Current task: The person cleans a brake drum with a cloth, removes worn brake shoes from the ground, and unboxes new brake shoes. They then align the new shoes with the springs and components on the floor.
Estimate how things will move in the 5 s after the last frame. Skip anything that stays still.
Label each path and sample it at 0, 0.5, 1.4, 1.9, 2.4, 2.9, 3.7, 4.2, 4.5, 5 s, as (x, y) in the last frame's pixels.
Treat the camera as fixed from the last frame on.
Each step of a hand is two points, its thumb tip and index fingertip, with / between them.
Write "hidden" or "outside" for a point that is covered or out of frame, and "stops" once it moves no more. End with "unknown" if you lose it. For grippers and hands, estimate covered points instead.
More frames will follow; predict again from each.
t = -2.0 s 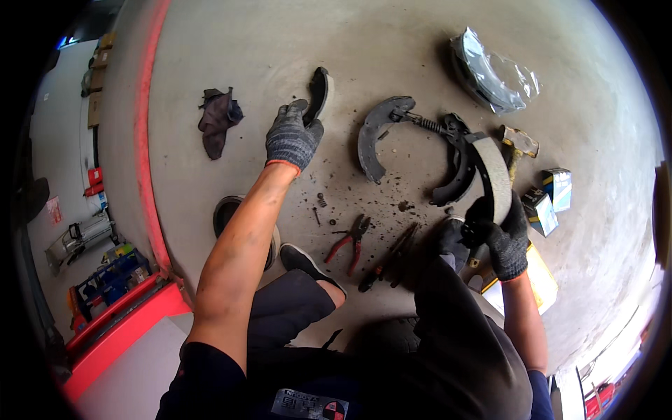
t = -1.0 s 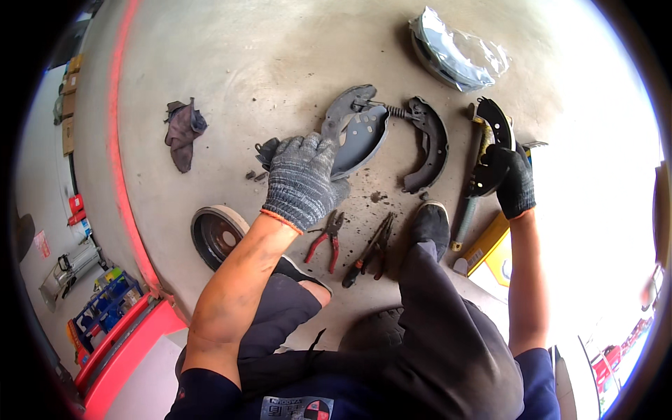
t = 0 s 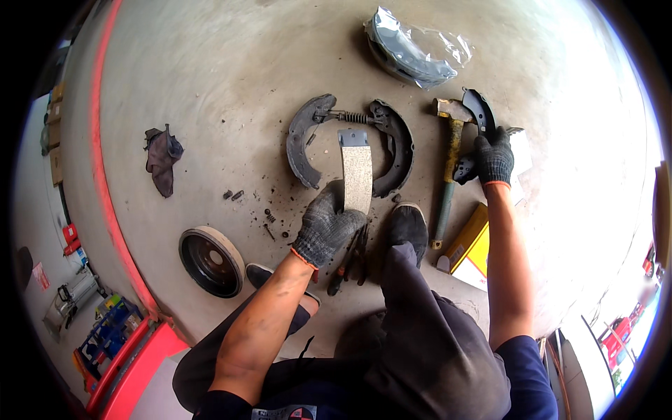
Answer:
new brake shoe with pale lining: (356, 176) (345, 183) (341, 177) (444, 171) (494, 129) (475, 139) (406, 175) stops
new brake shoe with pale lining: (479, 126) (485, 110) stops
new gray brake shoe: hidden hidden hidden hidden hidden hidden hidden hidden (463, 95) (359, 142)
clear plastic wrapper: (417, 49) (417, 49) (417, 49) (417, 49) (417, 49) (417, 49) (405, 57) (393, 47) (401, 107) (354, 78)
worn brake shoe pair with spring: (351, 142) (349, 146) (330, 151) stops
left hand: (359, 214)/(359, 188) (356, 220)/(354, 195) (355, 210)/(332, 191) (366, 231)/(363, 210) (374, 241)/(372, 218) (377, 224)/(375, 203) (374, 88)/(366, 89) (405, 70)/(377, 62) (312, 122)/(314, 82) (293, 152)/(316, 104)
right hand: (481, 137)/(496, 128) (408, 166)/(416, 143) (380, 188)/(383, 174) (436, 172)/(429, 170) (482, 128)/(477, 126) (474, 137)/(476, 131) (391, 75)/(407, 49) (396, 106)/(422, 45) (480, 104)/(449, 84) (370, 161)/(369, 114)

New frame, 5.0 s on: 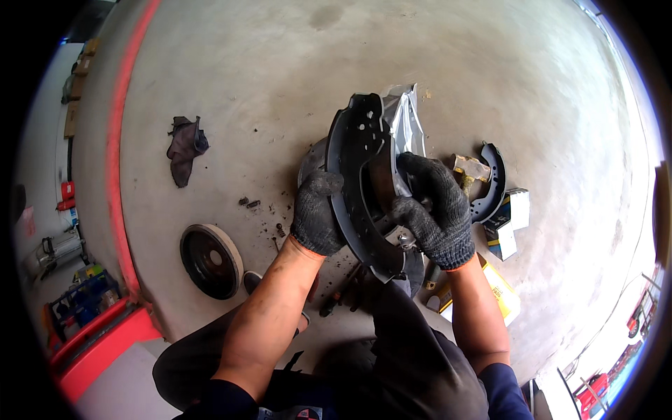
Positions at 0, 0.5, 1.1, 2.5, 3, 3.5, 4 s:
new gray brake shoe: (349, 184) (357, 194) (312, 240) (264, 203) (292, 203) (320, 219) (327, 202)
new gray brake shoe: (393, 184) (384, 213) (333, 245) (288, 209) (316, 213) (366, 216) (353, 221)
clear plastic wrapper: (405, 131) (419, 182) (472, 149) (460, 134) (487, 126) stops
left hand: (336, 180)/(360, 141) (363, 181)/(382, 165) (323, 237)/(335, 232) (278, 203)/(274, 188) (305, 203)/(305, 185) (318, 221)/(319, 207) (321, 226)/(325, 202)
right hand: (398, 201)/(406, 162) (438, 206)/(444, 178) (507, 121)/(506, 110) (448, 139)/(455, 110) (420, 164)/(425, 148) (355, 266)/(361, 236) (344, 280)/(353, 242)

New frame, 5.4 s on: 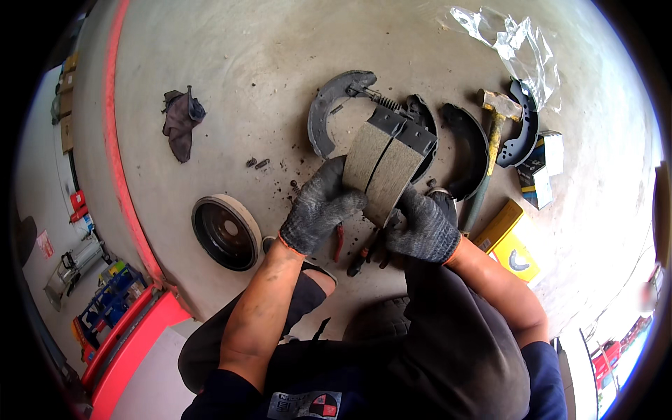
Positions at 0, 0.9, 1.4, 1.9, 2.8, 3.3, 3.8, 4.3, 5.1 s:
new gray brake shoe: (368, 155) hidden hidden hidden hidden hidden (384, 183) (381, 170) (374, 187)
new gray brake shoe: (397, 171) hidden hidden hidden hidden hidden (407, 199) (423, 155) (413, 141)
worn brake shoe pair with spring: (372, 121) (372, 121) (372, 121) (372, 121) (372, 121) (340, 117) (328, 114) stops
left hand: (358, 196)/(360, 156) (304, 145)/(323, 129) (307, 134)/(334, 123) (321, 186)/(341, 153) (289, 199)/(308, 171) (289, 193)/(308, 167) (371, 192)/(379, 164) (373, 189)/(376, 156) (366, 206)/(368, 176)
right hand: (387, 231)/(384, 190) (481, 161)/(479, 140) (448, 179)/(444, 158) (375, 239)/(376, 215) (435, 153)/(451, 139) (389, 147)/(404, 128) (411, 219)/(403, 187) (408, 200)/(423, 168) (480, 164)/(490, 158)

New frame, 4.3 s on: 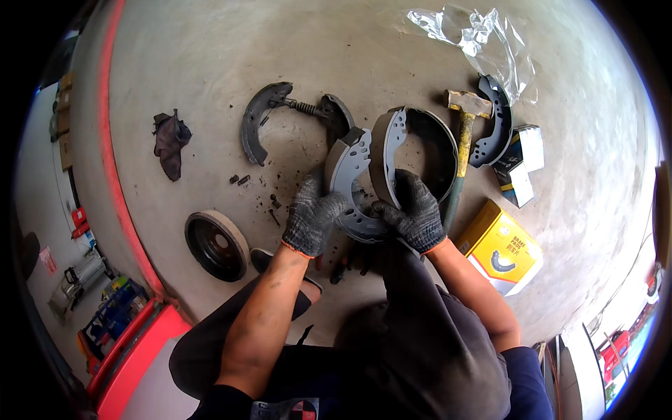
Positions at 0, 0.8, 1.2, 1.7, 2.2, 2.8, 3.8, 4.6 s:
new gray brake shoe: (345, 181) (343, 197) (341, 201) (343, 210) (339, 210) (337, 205) (312, 192) (355, 175)
new gray brake shoe: (385, 163) (375, 151) stops
clear plastic wrapper: (478, 44) (478, 44) (478, 44) (496, 39) stops
left hand: (338, 200)/(342, 167) (335, 216)/(337, 187) (333, 225)/(336, 196) (336, 228)/(337, 199) (335, 229)/(335, 199) (332, 214)/(331, 185) (289, 187)/(308, 169) (370, 216)/(359, 186)
right hand: (376, 208)/(391, 176) (453, 166)/(464, 159) (451, 154)/(461, 149) (539, 70)/(540, 72) (496, 155)/(486, 137) (479, 163)/(469, 149) (403, 212)/(393, 193) (363, 214)/(371, 178)

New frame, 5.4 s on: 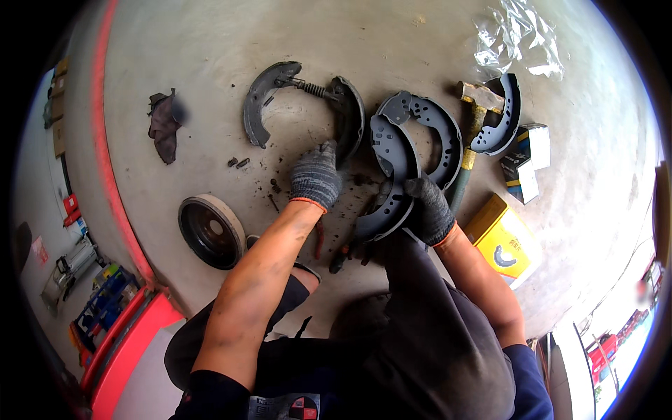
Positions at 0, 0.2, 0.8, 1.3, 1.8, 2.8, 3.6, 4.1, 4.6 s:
new brake shoe with pale lining: (505, 118) (505, 118) (505, 118) (505, 118) (505, 118) (504, 123) (324, 184) (299, 137) (427, 124)
new gray brake shoe: (397, 178) (400, 163) (348, 94) (353, 100) (353, 100) (353, 100) (353, 100) (353, 100) (350, 82)
worn brake shoe pair with spring: (303, 111) (291, 111) (259, 99) stops
left hand: (345, 167)/(326, 143) (330, 162)/(310, 137) (291, 143)/(272, 128) (294, 154)/(290, 141) (369, 201)/(368, 187) (394, 205)/(391, 186) (296, 163)/(309, 142) (351, 153)/(331, 136) (375, 94)/(340, 83)
right hand: (409, 185)/(393, 174) (411, 174)/(395, 166) (343, 91)/(355, 95) (437, 112)/(436, 99) (462, 158)/(471, 147) (492, 160)/(493, 153) (354, 218)/(355, 180) (347, 202)/(341, 173) (418, 154)/(434, 121)

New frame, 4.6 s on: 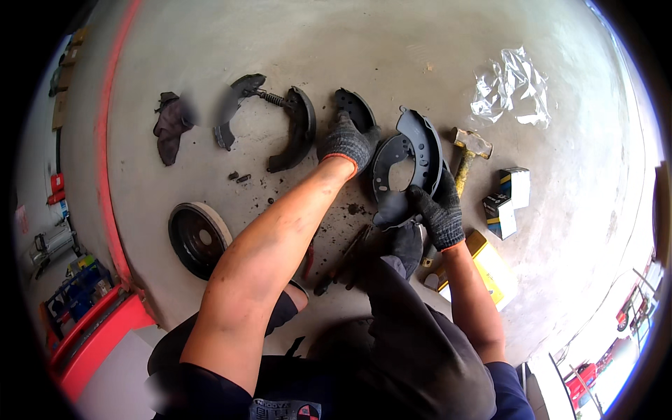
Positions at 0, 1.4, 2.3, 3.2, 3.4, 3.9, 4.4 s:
new brake shoe with pale lining: (436, 177) (436, 177) (436, 177) (450, 198) (450, 200) (445, 213) (445, 212)
new brake shoe with pale lining: (424, 163) (361, 216) (340, 173) (342, 147) stops
new gray brake shoe: (357, 115) (301, 203) (300, 190) (303, 183) stops
new gray brake shoe: (384, 166) (384, 166) (384, 166) (388, 175) (393, 173) (376, 203) (382, 201)
left hand: (378, 129)/(347, 114) (292, 183)/(308, 171) (300, 185)/(300, 163) (383, 162)/(371, 139) (381, 188)/(376, 172) (351, 211)/(353, 195) (361, 206)/(363, 189)
right hand: (412, 189)/(428, 160) (362, 236)/(370, 213) (357, 202)/(368, 181) (454, 201)/(467, 185) (452, 214)/(464, 194) (457, 227)/(470, 210) (455, 226)/(468, 209)

